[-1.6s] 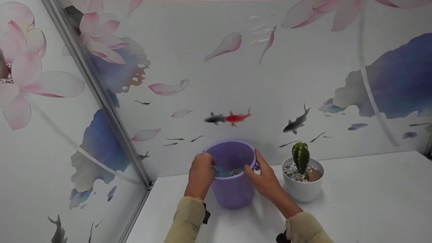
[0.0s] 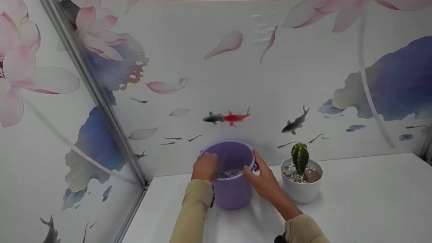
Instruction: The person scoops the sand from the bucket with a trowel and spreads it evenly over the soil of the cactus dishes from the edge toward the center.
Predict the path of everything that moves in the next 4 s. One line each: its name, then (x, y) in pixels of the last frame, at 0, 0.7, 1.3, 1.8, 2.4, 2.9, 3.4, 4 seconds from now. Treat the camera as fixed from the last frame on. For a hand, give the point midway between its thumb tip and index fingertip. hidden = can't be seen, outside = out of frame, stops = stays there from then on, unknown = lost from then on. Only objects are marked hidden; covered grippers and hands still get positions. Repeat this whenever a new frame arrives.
left hand: (217, 167) (216, 173) (219, 174) (219, 175) (219, 174) (222, 173) (223, 175) (225, 175)

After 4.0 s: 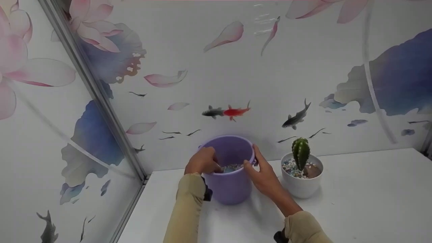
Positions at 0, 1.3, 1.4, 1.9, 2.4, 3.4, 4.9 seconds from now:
light blue trowel: (223, 169) (231, 161) (231, 160) (231, 156) (229, 155) (224, 153) (234, 153)
left hand: (225, 170) (224, 162) (223, 161) (222, 158) (220, 158) (216, 157) (225, 157)

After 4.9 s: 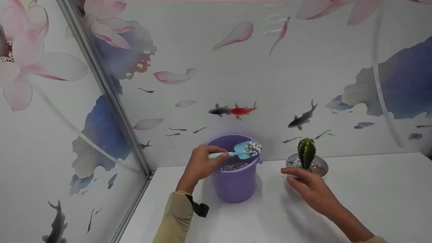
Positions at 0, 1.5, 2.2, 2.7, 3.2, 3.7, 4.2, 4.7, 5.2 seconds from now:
light blue trowel: (240, 151) (266, 156) (268, 155) (270, 155) (271, 156) (274, 158) (276, 162) (280, 164) (281, 166)
left hand: (231, 155) (255, 158) (261, 157) (264, 157) (265, 157) (267, 160) (269, 162) (271, 164) (273, 165)
right hand: (286, 174) (317, 167) (315, 167) (316, 166) (316, 167) (317, 169) (316, 169) stops

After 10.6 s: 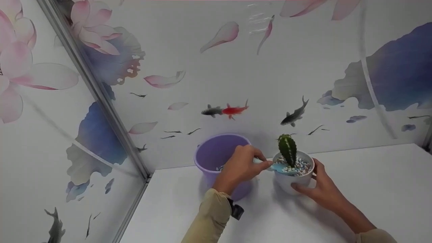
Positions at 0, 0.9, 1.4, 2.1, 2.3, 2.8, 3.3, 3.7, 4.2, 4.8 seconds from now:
light blue trowel: (278, 168) (278, 167) (276, 166) (281, 167) (283, 169) (289, 169) (288, 169) (289, 171) (281, 170) (266, 165)
left hand: (272, 164) (271, 164) (269, 164) (274, 165) (276, 165) (278, 165) (280, 167) (278, 170) (268, 170) (253, 168)

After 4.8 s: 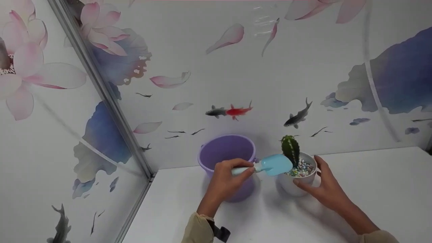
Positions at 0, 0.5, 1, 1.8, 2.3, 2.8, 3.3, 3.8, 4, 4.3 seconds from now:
light blue trowel: (270, 165) (257, 160) (245, 157) (232, 152) (231, 153) (231, 154) (230, 154) (229, 155) (228, 155) (226, 158)
left hand: (257, 168) (246, 165) (235, 162) (223, 159) stops
right hand: (307, 167) (311, 160) (301, 164) (271, 172) (256, 160) (253, 152) stops

